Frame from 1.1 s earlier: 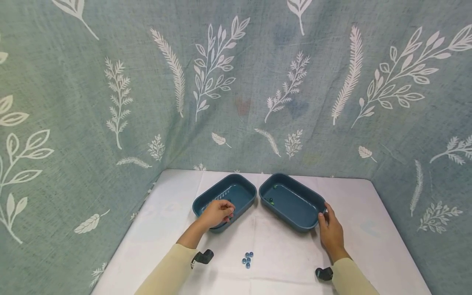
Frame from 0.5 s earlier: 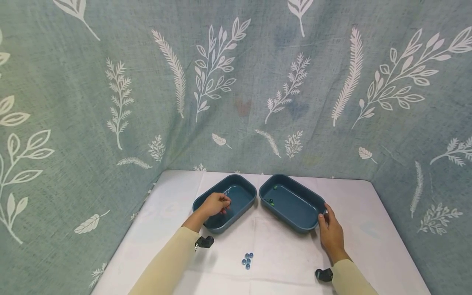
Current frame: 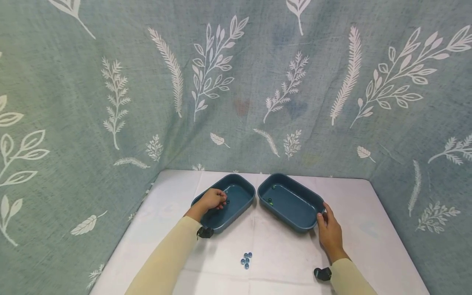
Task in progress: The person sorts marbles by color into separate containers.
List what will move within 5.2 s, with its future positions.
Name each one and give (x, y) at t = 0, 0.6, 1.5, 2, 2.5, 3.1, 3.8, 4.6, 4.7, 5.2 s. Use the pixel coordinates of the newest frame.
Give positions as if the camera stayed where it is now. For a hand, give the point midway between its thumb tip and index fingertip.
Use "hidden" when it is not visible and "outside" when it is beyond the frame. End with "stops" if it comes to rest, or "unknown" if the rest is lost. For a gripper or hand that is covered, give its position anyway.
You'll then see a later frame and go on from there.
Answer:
left hand: (218, 198) (218, 201) (218, 199) (218, 198) (229, 211) (231, 226) (233, 249) (234, 259) stops

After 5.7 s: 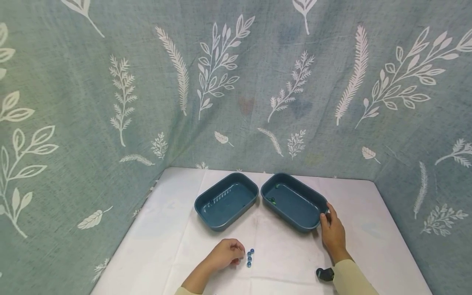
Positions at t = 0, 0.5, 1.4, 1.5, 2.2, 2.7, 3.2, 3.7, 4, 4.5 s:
blue glass marble: (243, 254) (243, 248) (239, 229) (237, 226) (229, 207) (232, 203) stops
left hand: (235, 252) (234, 245) (230, 228) (229, 225) (222, 206) (225, 202) stops

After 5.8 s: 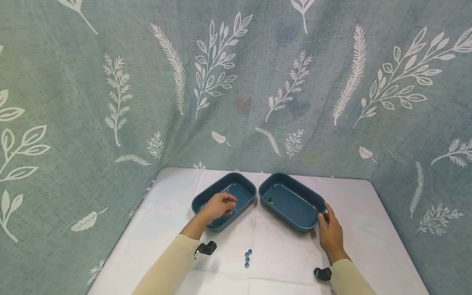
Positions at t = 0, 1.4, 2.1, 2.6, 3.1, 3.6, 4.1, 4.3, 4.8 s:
blue glass marble: (246, 254) (246, 254) (246, 254) (247, 254) (248, 253) (246, 248) (242, 234) (240, 228) (231, 210)
left hand: (227, 202) (241, 241) (241, 250) (241, 253) (241, 253) (238, 247) (234, 233) (231, 227) (222, 210)

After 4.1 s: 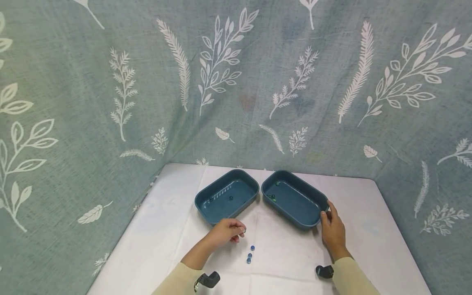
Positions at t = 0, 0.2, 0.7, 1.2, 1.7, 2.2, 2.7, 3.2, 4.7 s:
blue glass marble: (244, 230) (242, 224) (234, 207) (230, 201) (228, 197) (225, 203) (224, 207) (223, 207) hidden
left hand: (236, 229) (234, 223) (225, 206) (221, 201) (221, 196) (217, 201) (216, 204) (216, 203) (229, 212)

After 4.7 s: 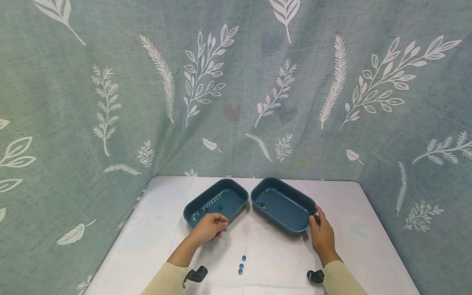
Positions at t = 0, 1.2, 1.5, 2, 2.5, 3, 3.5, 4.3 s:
blue glass marble: (243, 258) (243, 258) (244, 256) (245, 256) (242, 250) (240, 246) (236, 237) (228, 215)
left hand: (219, 223) (235, 251) (237, 254) (239, 255) (235, 249) (232, 243) (228, 234) (221, 212)

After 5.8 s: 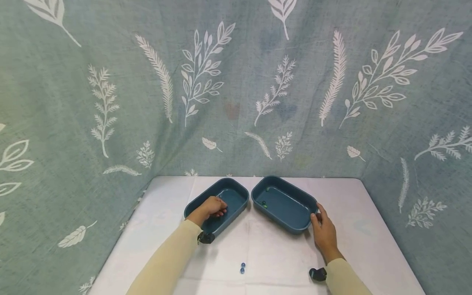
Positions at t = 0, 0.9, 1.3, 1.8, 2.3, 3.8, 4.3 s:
left hand: (218, 207) (213, 206) (213, 206) (211, 202) (221, 205) (237, 262) (232, 276)

